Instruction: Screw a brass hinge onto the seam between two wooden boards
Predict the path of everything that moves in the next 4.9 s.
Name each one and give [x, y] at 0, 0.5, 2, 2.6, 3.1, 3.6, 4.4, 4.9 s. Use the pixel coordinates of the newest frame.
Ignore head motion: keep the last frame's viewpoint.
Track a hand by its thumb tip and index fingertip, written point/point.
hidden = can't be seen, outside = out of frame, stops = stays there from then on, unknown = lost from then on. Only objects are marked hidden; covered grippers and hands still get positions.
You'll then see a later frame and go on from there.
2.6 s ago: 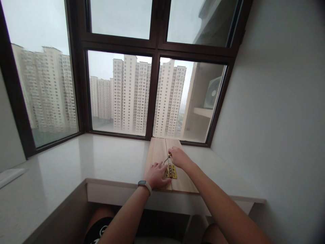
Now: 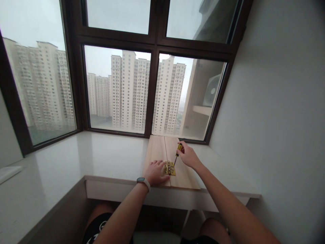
yellow and black screwdriver: [178, 152] [177, 154] [176, 157] stops
left hand: [170, 177]/[168, 164] [170, 177]/[168, 163] [170, 177]/[168, 164] [169, 177]/[168, 164] [170, 177]/[168, 165] [173, 173]/[171, 168] [174, 172]/[174, 173] [173, 174]/[174, 173]
right hand: [178, 150]/[177, 144] [178, 153]/[177, 146] [173, 155]/[175, 155] [177, 161]/[175, 159] [172, 158]/[174, 157] [177, 160]/[174, 159] [175, 161]/[175, 160] [173, 156]/[175, 156]

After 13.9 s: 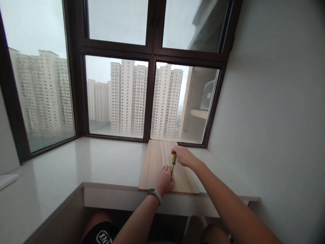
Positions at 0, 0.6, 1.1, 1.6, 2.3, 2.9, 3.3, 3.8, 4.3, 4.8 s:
right hand: [177, 156]/[173, 156] [174, 156]/[176, 155] [174, 156]/[176, 155] [155, 173]/[161, 168] outside/[126, 236] outside/[124, 238] [162, 166]/[159, 164] [176, 157]/[173, 156] stops

